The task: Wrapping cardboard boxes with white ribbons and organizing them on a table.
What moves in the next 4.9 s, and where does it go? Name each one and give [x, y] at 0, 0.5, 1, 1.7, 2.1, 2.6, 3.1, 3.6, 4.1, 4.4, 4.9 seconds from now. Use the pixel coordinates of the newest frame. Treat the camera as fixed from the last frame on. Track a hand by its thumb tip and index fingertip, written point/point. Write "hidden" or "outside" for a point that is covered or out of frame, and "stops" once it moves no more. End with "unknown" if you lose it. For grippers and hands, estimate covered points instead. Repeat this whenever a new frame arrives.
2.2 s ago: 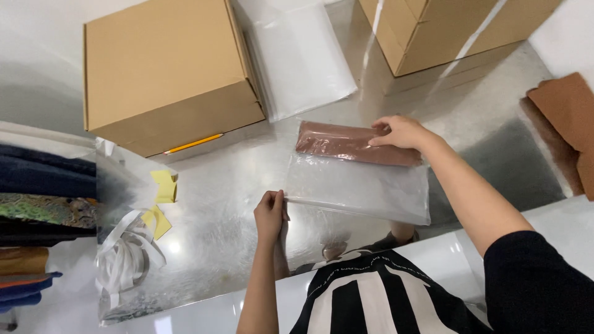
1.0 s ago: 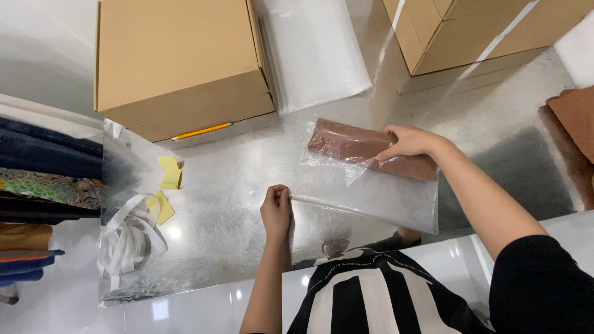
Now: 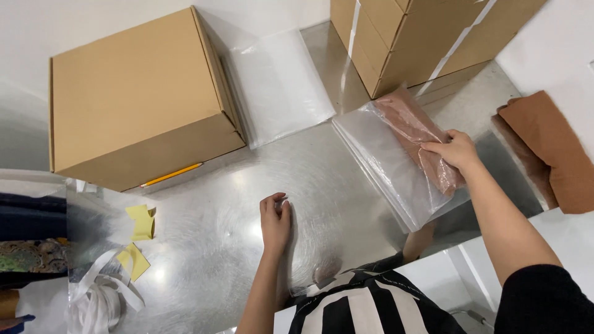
cardboard mailer box: [137, 96] [137, 96] [137, 96] [131, 95] [177, 124] [276, 225] [286, 232] [284, 229] [288, 241] [288, 239] [288, 236]
left hand: [286, 204]/[284, 198] [273, 220]/[273, 210] [206, 236]/[206, 226] [190, 253]/[192, 242] [142, 289]/[147, 277] outside/[170, 298] [203, 321]/[197, 299] [204, 317]/[191, 297] outside/[188, 302] outside/[182, 309] outside/[177, 304]
right hand: [421, 148]/[438, 140] [391, 143]/[417, 111] [226, 125]/[240, 129] [191, 93]/[224, 107] [267, 129]/[276, 129] [391, 222]/[374, 221] [389, 262]/[393, 254] [384, 257]/[390, 254] [404, 259]/[409, 288] [412, 246]/[398, 236] [405, 225]/[397, 232]

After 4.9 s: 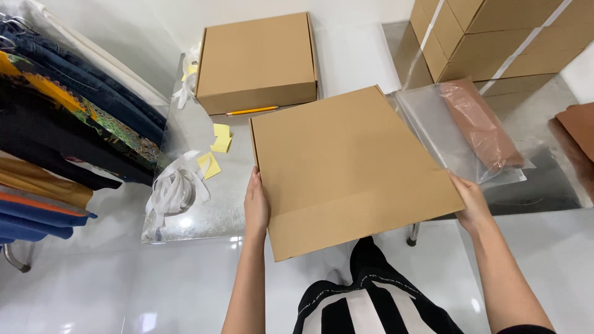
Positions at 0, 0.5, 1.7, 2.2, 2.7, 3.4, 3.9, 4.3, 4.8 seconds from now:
brown cloth in clear plastic bag: [463, 132] [463, 132] [463, 132] [463, 132] [463, 132] [472, 130] [464, 132] [462, 137] [431, 127]
cardboard mailer box: [342, 164] [345, 168] [323, 103] [320, 106] [314, 104] stops
left hand: [254, 174]/[257, 167] [240, 174]/[263, 163] [267, 86]/[253, 83] [282, 92]/[257, 89] [418, 125]/[423, 120] [488, 141]/[468, 128] [488, 148]/[469, 132] [438, 138]/[413, 125] [367, 92]/[386, 87]
right hand: [448, 171]/[439, 179] [453, 165]/[440, 159] [363, 57]/[368, 37] [382, 87]/[387, 70] [510, 124]/[511, 118] [491, 121]/[489, 127] [486, 124]/[490, 129] [485, 128]/[490, 127] [470, 107]/[463, 93]

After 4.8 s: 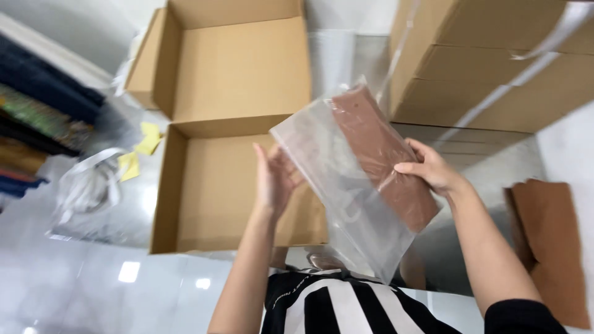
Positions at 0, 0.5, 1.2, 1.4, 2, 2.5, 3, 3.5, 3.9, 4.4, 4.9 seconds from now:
brown cloth in clear plastic bag: [357, 176] [247, 181] [244, 184] [244, 184] [244, 184] [244, 184] hidden hidden hidden hidden hidden
cardboard mailer box: [239, 128] [239, 128] [240, 124] [255, 125] [246, 126] [244, 130] [255, 183] [225, 215] [225, 221] [226, 214] [227, 213]
left hand: [255, 142]/[294, 133] [134, 184]/[137, 177] [152, 176]/[157, 165] [155, 176]/[158, 167] [152, 177]/[156, 167] [142, 177]/[151, 168] [150, 207]/[160, 199] [104, 312]/[127, 291] [114, 321]/[129, 299] [148, 311]/[143, 285] [150, 311]/[147, 287]
right hand: [393, 169]/[394, 149] [244, 164]/[243, 151] [292, 72]/[288, 61] [293, 63]/[304, 57] [287, 70]/[295, 62] [281, 135]/[289, 121] [313, 232]/[311, 217] outside/[301, 317] outside/[297, 327] outside/[306, 303] [291, 326]/[304, 296]

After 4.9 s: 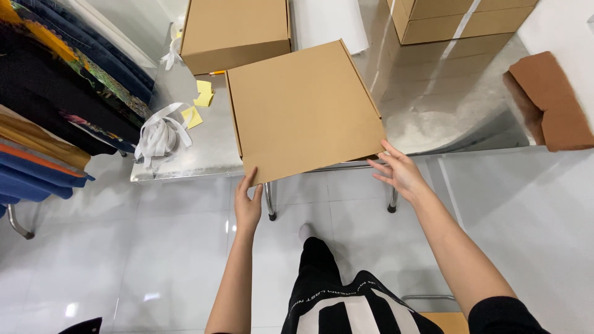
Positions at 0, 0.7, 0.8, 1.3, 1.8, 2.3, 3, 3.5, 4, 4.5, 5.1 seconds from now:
cardboard mailer box: [300, 111] [299, 104] [299, 103] [309, 109] [323, 97] [309, 28] outside outside [303, 11] [308, 69] [293, 70]
left hand: [259, 187]/[254, 167] [247, 144]/[235, 141] [249, 135]/[238, 134] [254, 143]/[243, 140] [225, 122]/[238, 115] [194, 45]/[206, 34] [197, 3]/outside [192, 2]/outside [174, 34]/[194, 20] [221, 59]/[236, 61] [231, 73]/[229, 73]
right hand: [381, 155]/[383, 141] [370, 110]/[375, 106] [364, 106]/[371, 105] [374, 116]/[378, 115] [431, 103]/[403, 105] [438, 21]/[409, 33] outside outside outside [381, 59]/[379, 60] [342, 71]/[352, 62]

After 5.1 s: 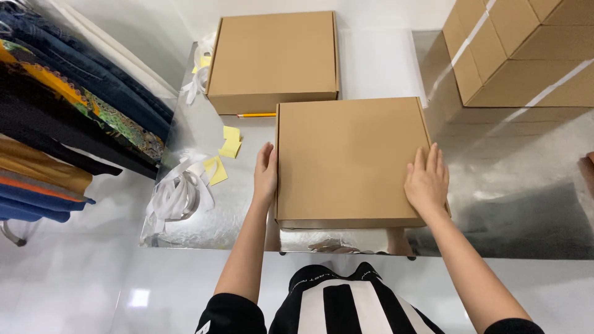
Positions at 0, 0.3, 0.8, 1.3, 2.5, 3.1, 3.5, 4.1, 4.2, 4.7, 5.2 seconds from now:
cardboard mailer box: [353, 162] [348, 175] stops
white ribbon: [177, 192] [177, 192] [186, 193] [177, 193] [300, 152] [561, 300] outside outside outside outside outside
left hand: [274, 151]/[268, 143] [204, 187]/[197, 184] [182, 203]/[174, 201] [180, 192]/[170, 198] [298, 160]/[294, 128] [545, 286]/[527, 272] [508, 302]/[497, 301] outside outside outside outside
right hand: [411, 165]/[422, 151] [343, 170]/[348, 151] [279, 181]/[279, 163] [279, 182]/[279, 164] [317, 152]/[297, 155] [587, 308]/[590, 293] outside outside outside outside outside

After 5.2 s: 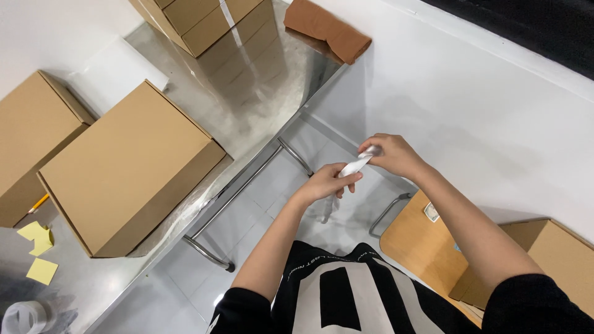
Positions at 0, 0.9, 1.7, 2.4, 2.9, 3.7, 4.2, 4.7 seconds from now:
white ribbon: [356, 165] [347, 166] [336, 113] [326, 101] [327, 100] [365, 134] [335, 166] [276, 227]
left hand: [362, 175]/[360, 178] [314, 186]/[318, 175] [319, 162]/[319, 152] [284, 87]/[281, 90] [281, 98]/[282, 97] [349, 137]/[352, 121] [330, 166]/[325, 161] [222, 242]/[222, 243]
right hand: [365, 162]/[359, 151] [372, 151]/[365, 141] [364, 92]/[343, 80] [364, 104]/[354, 106] [379, 99]/[385, 86] [368, 113]/[364, 116] [341, 152]/[340, 159] [336, 226]/[330, 211]

